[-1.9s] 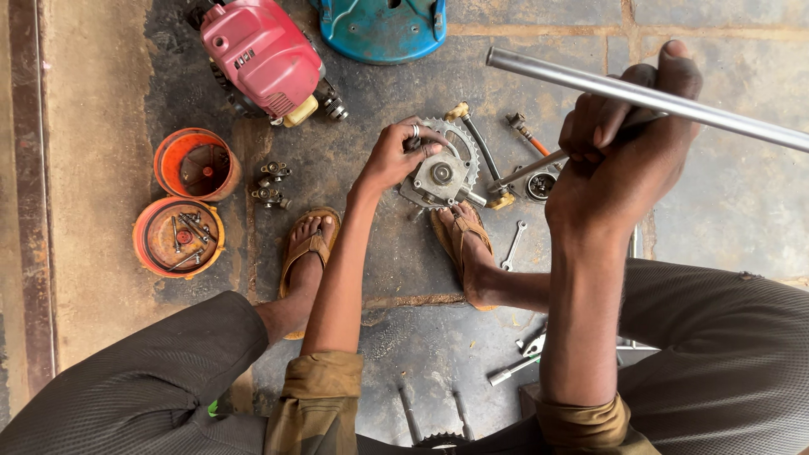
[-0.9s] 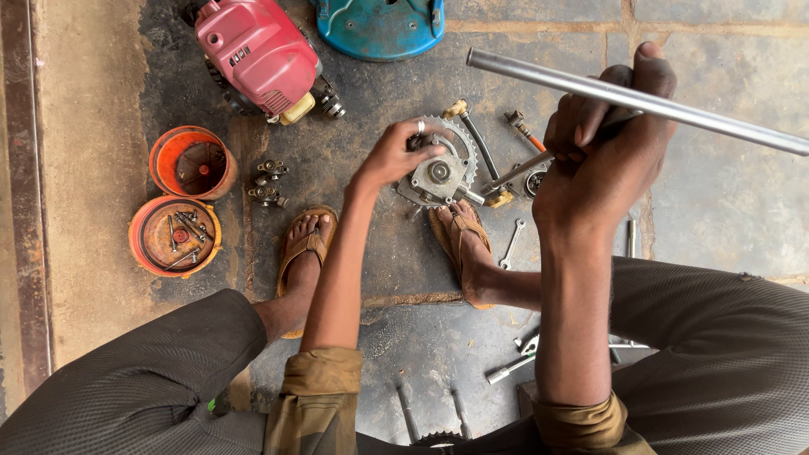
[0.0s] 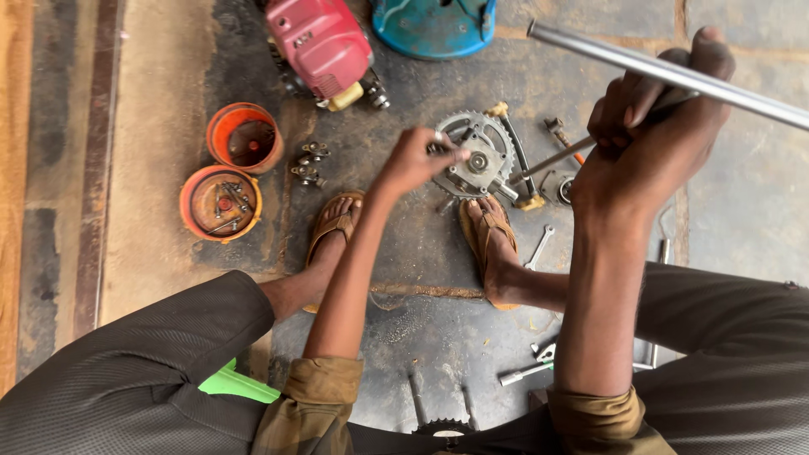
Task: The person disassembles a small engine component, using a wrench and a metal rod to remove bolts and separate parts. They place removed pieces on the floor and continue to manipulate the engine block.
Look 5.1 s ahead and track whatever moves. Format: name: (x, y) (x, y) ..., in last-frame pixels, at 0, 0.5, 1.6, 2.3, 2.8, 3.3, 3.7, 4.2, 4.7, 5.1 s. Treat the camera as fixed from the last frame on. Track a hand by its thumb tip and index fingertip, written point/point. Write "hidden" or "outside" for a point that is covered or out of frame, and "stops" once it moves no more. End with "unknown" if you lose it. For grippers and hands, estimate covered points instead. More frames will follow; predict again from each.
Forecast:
T-handle socket wrench: (670, 88) (686, 94) (692, 90) (671, 90) (541, 107) (453, 104) (446, 91) (745, 62) outside outside
handful of small bolts: (439, 148) (436, 157) hidden (419, 131) (306, 149) (272, 165) (292, 180) hidden hidden hidden
left hand: (466, 153)/(456, 159) (461, 172)/(459, 161) (494, 197)/(493, 187) (423, 112)/(430, 117) (286, 132)/(299, 137) (242, 154)/(249, 126) (268, 166)/(279, 166) (510, 128)/(494, 139) (496, 174)/(473, 154) (499, 176)/(468, 159)
right hand: (728, 53)/(654, 89) (720, 54)/(669, 79) (727, 55)/(660, 91) (701, 57)/(647, 98) (556, 60)/(543, 102) (458, 69)/(445, 68) (470, 49)/(457, 110) (508, 201)/(499, 204) outside (808, 9)/(766, 55)

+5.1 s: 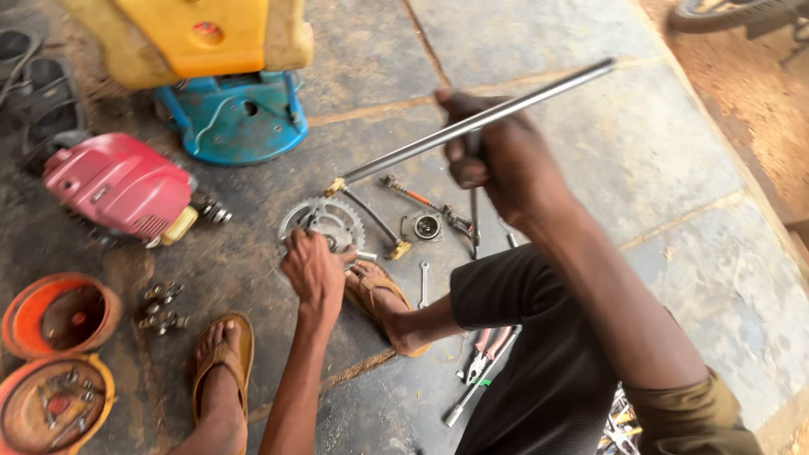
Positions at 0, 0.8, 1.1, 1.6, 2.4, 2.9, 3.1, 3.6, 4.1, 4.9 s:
T-handle socket wrench: (478, 124) (454, 146) (379, 237) (381, 243) (383, 290) (393, 283) (404, 273) (474, 182) (571, 162) (572, 179)
square metal gearbox cover: (329, 238) (325, 206) (254, 194) (302, 208) (323, 266) (312, 259) (326, 250) (336, 248) (443, 280) (440, 281)
left hand: (353, 252)/(318, 249) (329, 199)/(326, 208) (212, 217)/(264, 159) (209, 198)/(257, 184) (280, 199)/(324, 240) (316, 221)/(332, 235) (364, 285)/(327, 207) (362, 279)/(338, 213) (448, 298)/(449, 267) (454, 277)/(465, 262)
right hand: (454, 93)/(448, 126) (416, 124)/(403, 159) (333, 214)/(318, 197) (363, 214)/(347, 200) (341, 265)/(345, 285) (353, 260)/(352, 272) (362, 253)/(364, 259) (440, 143)/(419, 175) (589, 123)/(601, 148) (456, 247)/(459, 255)

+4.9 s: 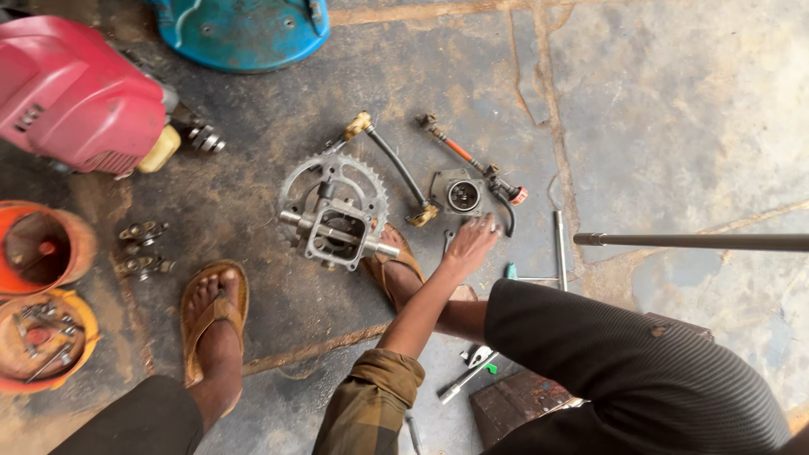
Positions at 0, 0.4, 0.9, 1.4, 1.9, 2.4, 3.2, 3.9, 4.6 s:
T-handle socket wrench: (733, 241) (696, 240) (690, 185) (672, 203) (663, 264) (648, 261) (636, 277) (636, 255) (614, 182)
metal gearbox housing with shaft: (339, 234) (339, 234) (334, 249) (393, 107) (398, 103) stops
silver toothed sprocket: (332, 202) (332, 202) (332, 202) (332, 202) (332, 202) (332, 202) (332, 202) (332, 202) (318, 221)
black hose with brass fittings: (396, 164) (396, 164) (396, 164) (396, 164) (396, 164) (383, 171) (415, 157) (416, 159) (422, 165)
left hand: (479, 241)/(497, 226) (478, 254)/(490, 254) (321, 258)/(361, 213) (402, 126)/(417, 97) (404, 114)/(416, 89) (392, 175)/(390, 171) (418, 159)/(420, 157) (420, 164)/(422, 163) (283, 168)/(284, 165)
right hand: (507, 272)/(508, 283) (381, 299)/(379, 303) (347, 290)/(341, 287) (351, 266)/(343, 259) (358, 272)/(345, 272) (361, 265)/(354, 255) (359, 268)/(348, 276) (358, 266)/(348, 272) (405, 278)/(374, 248)

